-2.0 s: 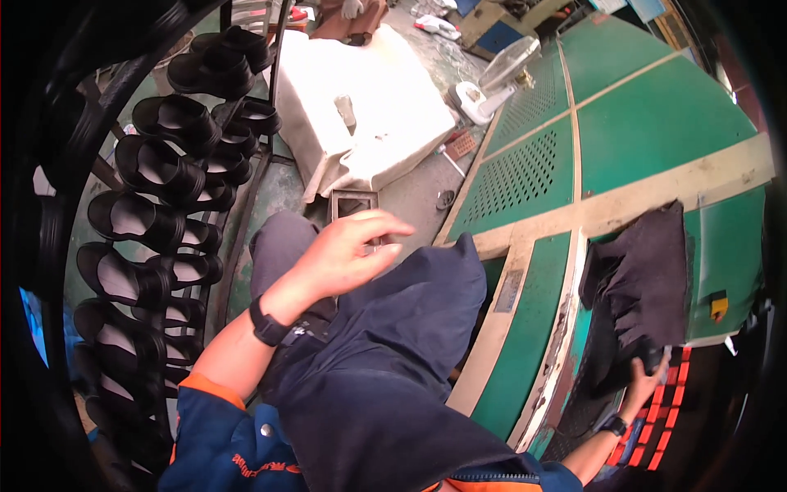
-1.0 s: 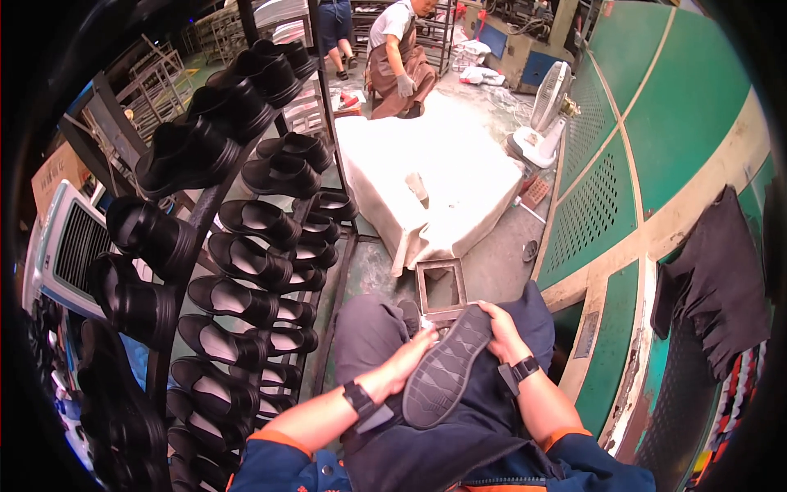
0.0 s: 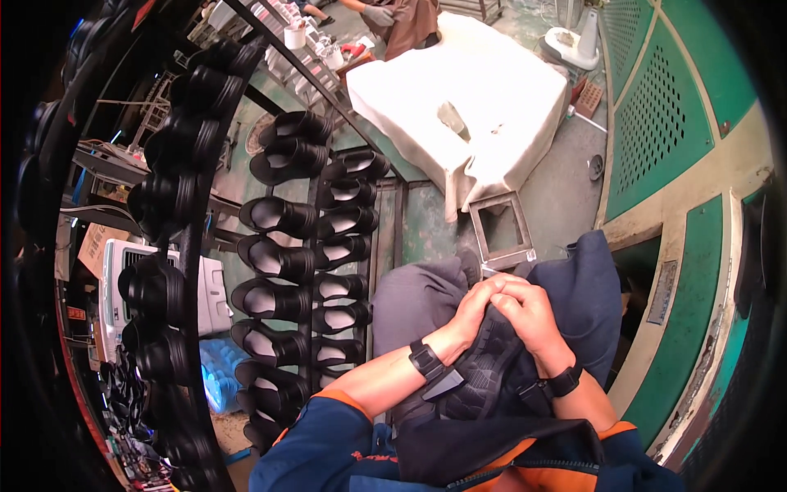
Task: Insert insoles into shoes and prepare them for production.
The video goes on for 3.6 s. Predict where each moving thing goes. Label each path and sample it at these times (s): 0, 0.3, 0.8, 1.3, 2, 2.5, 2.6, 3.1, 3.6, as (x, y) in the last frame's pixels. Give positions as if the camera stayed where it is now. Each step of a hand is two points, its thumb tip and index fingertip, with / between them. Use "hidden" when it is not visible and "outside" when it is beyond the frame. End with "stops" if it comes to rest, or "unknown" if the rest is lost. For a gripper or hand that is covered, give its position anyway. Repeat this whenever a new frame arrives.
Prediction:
black slip-on shoe: (482, 367) (485, 344) (482, 343) (483, 354) (324, 338) (353, 332) (397, 350) (375, 432) hidden
pale green shoe last: hidden hidden hidden hidden (476, 130) (443, 122) stops
left hand: (498, 281)/(520, 285) (479, 264)/(496, 265) (447, 349)/(505, 357) (427, 397)/(495, 377) (292, 430)/(364, 316) (384, 399)/(327, 347) (412, 399)/(373, 356) (370, 420)/(369, 417) (381, 399)/(378, 392)
right hand: (494, 300)/(489, 296) (516, 261)/(495, 274) (518, 239)/(488, 258) (529, 237)/(509, 234) (532, 164)/(501, 164) (434, 276)/(389, 307) (421, 307)/(390, 310) (397, 367)/(387, 370) (407, 339)/(397, 341)

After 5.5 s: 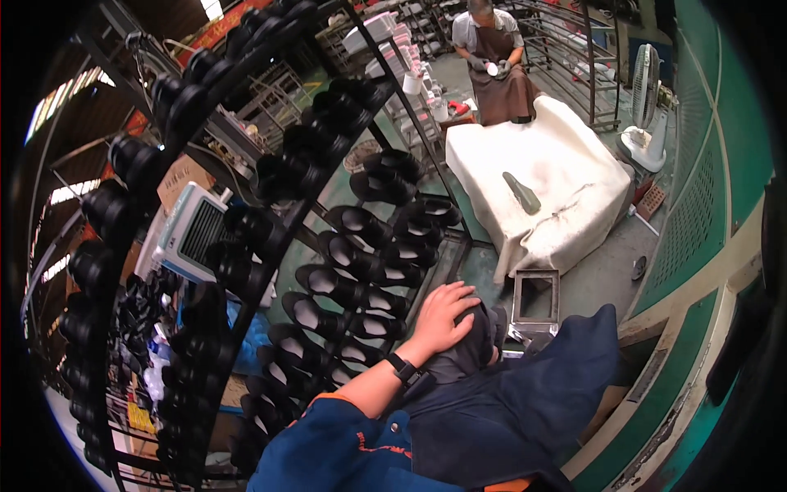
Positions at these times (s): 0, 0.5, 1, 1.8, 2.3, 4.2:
black slip-on shoe: hidden hidden hidden (512, 378) (509, 379) (496, 389)
left hand: (472, 318)/(477, 300) (507, 326)/(515, 315) (554, 465)/(651, 367) (505, 355)/(515, 340) (524, 333)/(530, 331) (532, 318)/(540, 329)

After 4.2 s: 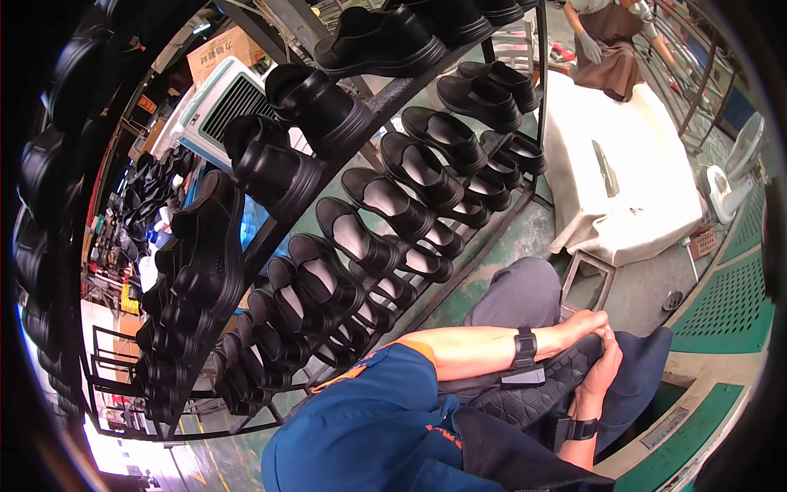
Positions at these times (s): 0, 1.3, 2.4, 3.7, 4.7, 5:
black slip-on shoe: (541, 384) (577, 372) (487, 256) hidden hidden hidden
pale green shoe last: hidden hidden (633, 136) (608, 158) stops
left hand: (604, 321)/(605, 335) (578, 371)/(598, 357) (429, 330)/(476, 249) (378, 355)/(378, 346) (548, 304)/(561, 286) (555, 301)/(566, 282)
right hand: (609, 334)/(591, 331) (658, 333)/(641, 310) (673, 230)/(651, 210) (514, 322)/(499, 314) unknown

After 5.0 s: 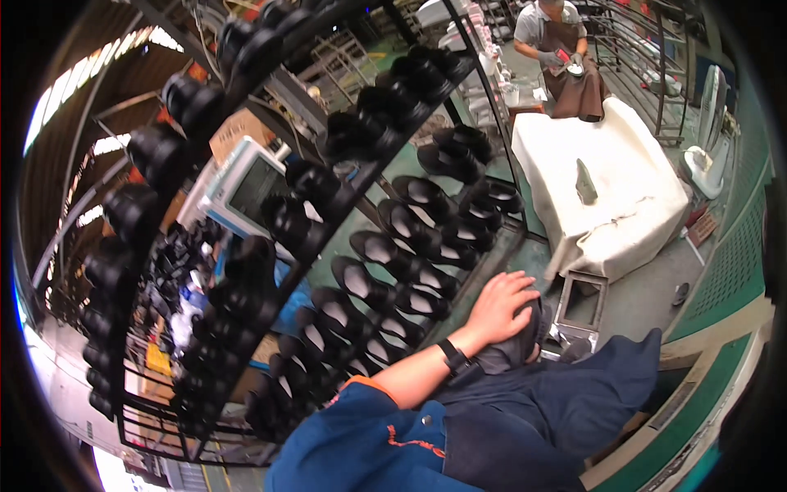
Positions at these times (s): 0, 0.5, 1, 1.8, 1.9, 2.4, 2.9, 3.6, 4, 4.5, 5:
black slip-on shoe: hidden hidden hidden (635, 459) (597, 411) (550, 377) (544, 379) (518, 376) (539, 365) (529, 365) (523, 370)
left hand: (528, 310)/(536, 293) (527, 310)/(531, 291) (535, 307)/(541, 298) (576, 433)/(646, 408) (561, 389)/(605, 376) (541, 350)/(553, 348) (595, 306)/(604, 323) (563, 328)/(578, 336) (566, 312)/(579, 316) (492, 371)/(527, 397) (465, 383)/(509, 397)
right hand: (726, 226)/(725, 214) (695, 145)/(685, 127) (764, 231)/(756, 198) unknown

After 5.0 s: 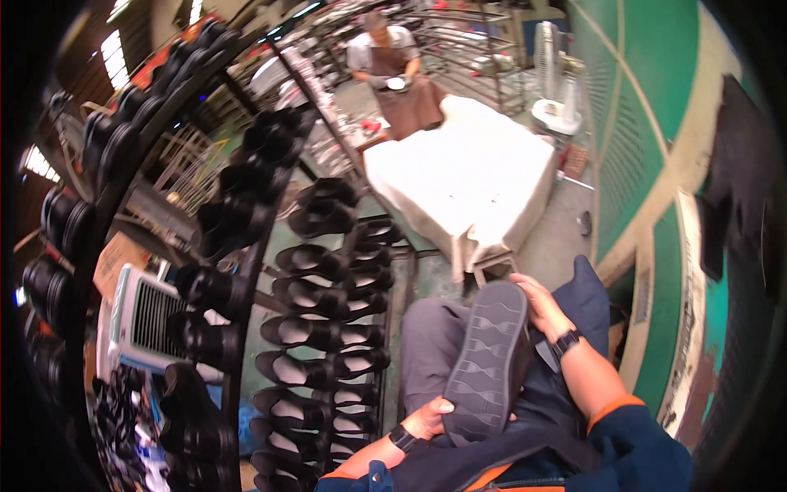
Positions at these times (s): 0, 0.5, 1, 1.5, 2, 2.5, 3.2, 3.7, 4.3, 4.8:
black slip-on shoe: (489, 363) (360, 295) (397, 386) outside hidden hidden hidden hidden hidden hidden
pale green shoe last: hidden (461, 231) (463, 187) stops
left hand: (450, 404)/(496, 390) (377, 371)/(394, 316) (408, 401)/(388, 382) (391, 490)/outside (392, 454)/(389, 448) (425, 323)/(426, 309) (455, 316)/(456, 303) (462, 313)/(461, 299) (450, 325)/(448, 311) (511, 312)/(515, 268)
right hand: (521, 281)/(514, 277) (511, 241)/(484, 244) (401, 355)/(383, 359) (418, 375)/(412, 383) (428, 358)/(424, 363) (668, 158)/(649, 160) unknown

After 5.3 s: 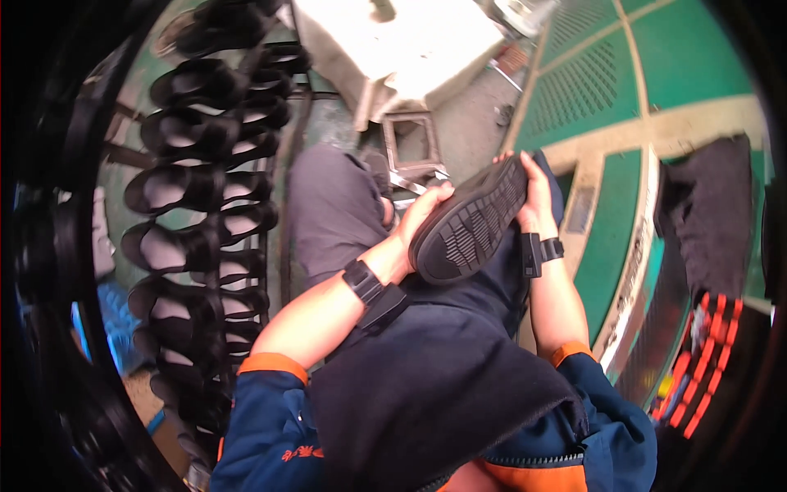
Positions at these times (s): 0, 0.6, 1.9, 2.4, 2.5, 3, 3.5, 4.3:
black slip-on shoe: (471, 221) (441, 235) (474, 180) (477, 201) (466, 205) (441, 208) (314, 59) (369, 144)
pale green shoe last: hidden hidden hidden hidden hidden hidden outside (410, 17)
left hand: (456, 191)/(475, 190) (450, 144)/(453, 151) (435, 148)/(470, 154) (448, 215)/(475, 195) (443, 201)/(440, 169) (409, 266)/(409, 192) (342, 158)/(274, 71) (371, 139)/(372, 139)
right hand: (528, 154)/(512, 155) (462, 155)/(449, 156) (497, 118)/(465, 119) (512, 121)/(479, 110) (519, 126)/(486, 110) (476, 150)/(449, 154) (458, 55)/(425, 56) (453, 114)/(437, 111)

